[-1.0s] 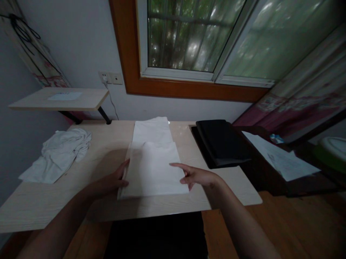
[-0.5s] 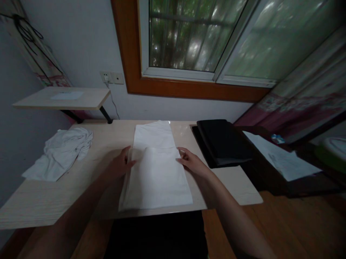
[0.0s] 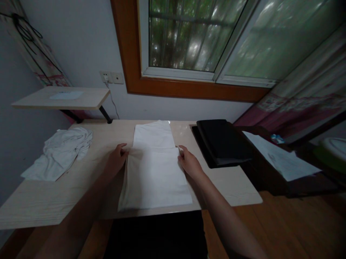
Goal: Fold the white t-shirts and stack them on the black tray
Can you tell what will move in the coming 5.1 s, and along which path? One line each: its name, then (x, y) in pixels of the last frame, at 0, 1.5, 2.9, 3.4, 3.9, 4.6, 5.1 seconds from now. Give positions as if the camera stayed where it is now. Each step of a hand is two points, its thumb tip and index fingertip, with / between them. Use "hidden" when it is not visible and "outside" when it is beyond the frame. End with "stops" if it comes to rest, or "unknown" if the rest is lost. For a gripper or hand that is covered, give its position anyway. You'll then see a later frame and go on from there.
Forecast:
folded white t-shirt: (155, 167) (154, 166) (155, 150) stops
left hand: (127, 151)/(126, 144) (130, 164)/(127, 152) (130, 170)/(127, 166) (126, 179)/(128, 171) (121, 180)/(124, 174) (127, 182)/(128, 171) (117, 182)/(118, 180)
right hand: (181, 157)/(179, 146) (178, 164)/(178, 152) (176, 155)/(177, 145) (178, 161)/(177, 151) stops

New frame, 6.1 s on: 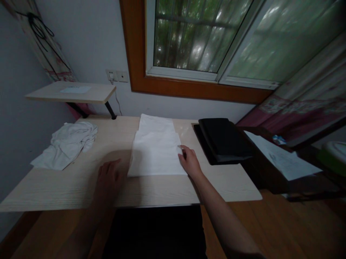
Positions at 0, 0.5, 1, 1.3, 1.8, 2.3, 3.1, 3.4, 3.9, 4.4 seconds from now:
folded white t-shirt: (157, 147) (157, 146) (157, 146) (157, 147) (158, 147) (157, 147) (157, 149) (157, 149) (157, 153) (157, 159)
left hand: (119, 171)/(122, 160) (138, 171)/(141, 160) (125, 170)/(131, 160) (128, 169)/(131, 160) (131, 169)/(129, 158) (131, 171)/(130, 158) (128, 176)/(129, 176) (130, 171)/(131, 162) (129, 173)/(131, 165) (128, 176)/(132, 169)

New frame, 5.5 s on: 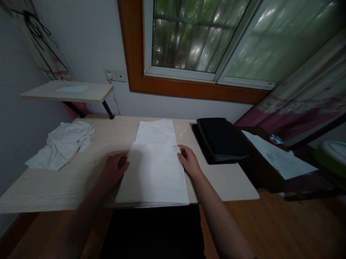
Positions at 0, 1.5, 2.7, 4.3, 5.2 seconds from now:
left hand: (128, 163)/(127, 155) (134, 148)/(132, 140) (134, 149)/(131, 136) (137, 135)/(134, 124) (131, 132)/(129, 120)
right hand: (180, 154)/(178, 146) (179, 154)/(178, 147) (179, 153)/(179, 147) (171, 135)/(173, 128) (174, 133)/(175, 127)

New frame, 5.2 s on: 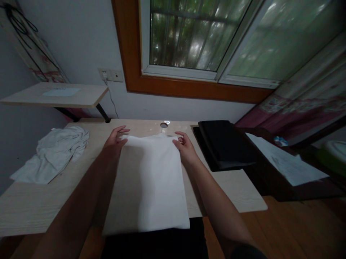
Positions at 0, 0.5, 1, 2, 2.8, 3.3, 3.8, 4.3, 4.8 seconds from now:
folded white t-shirt: (149, 181) (150, 175) (149, 174) (149, 161) (147, 150) (147, 152) (147, 157) (147, 163) (147, 162)
left hand: (128, 140)/(125, 127) (134, 137)/(129, 126) (130, 136)/(126, 127) (131, 144)/(129, 135) (123, 165)/(120, 150) (116, 175)/(114, 159) unknown
right hand: (174, 141)/(176, 133) (174, 137)/(176, 131) (172, 134)/(175, 127) (172, 144)/(169, 139) (171, 163)/(171, 151) (179, 173)/(177, 165) (181, 180)/(178, 175) (182, 181)/(180, 183) (152, 148)/(152, 139)

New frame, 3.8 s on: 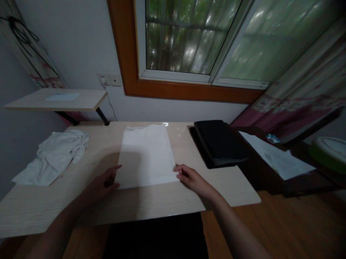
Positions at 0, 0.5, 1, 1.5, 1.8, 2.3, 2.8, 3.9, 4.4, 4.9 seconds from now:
right hand: (178, 176)/(175, 172) (179, 178)/(177, 179) (150, 148)/(150, 140) (147, 140)/(149, 133) (154, 138)/(159, 131) (162, 140)/(167, 134) (170, 143)/(172, 137) (174, 144)/(172, 141) stops

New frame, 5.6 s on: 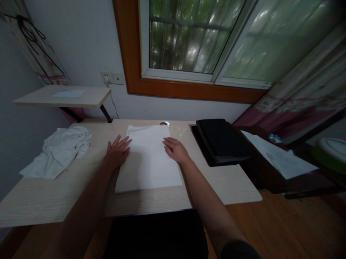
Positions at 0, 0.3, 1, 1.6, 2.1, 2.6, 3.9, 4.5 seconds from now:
folded white t-shirt: (149, 158) (149, 159) (148, 169) stops
left hand: (129, 148)/(131, 140) (130, 148)/(133, 146) (138, 147)/(141, 140) (143, 142)/(140, 133) (134, 140)/(132, 133) (134, 140)/(133, 133) (133, 140)/(131, 133) (128, 140)/(130, 134)
right hand: (167, 147)/(163, 143) (167, 147)/(163, 145) (167, 147)/(166, 150) (167, 146)/(168, 151) (166, 145)/(167, 149) (138, 146)/(139, 137) (166, 140)/(168, 134) (172, 143)/(172, 138)

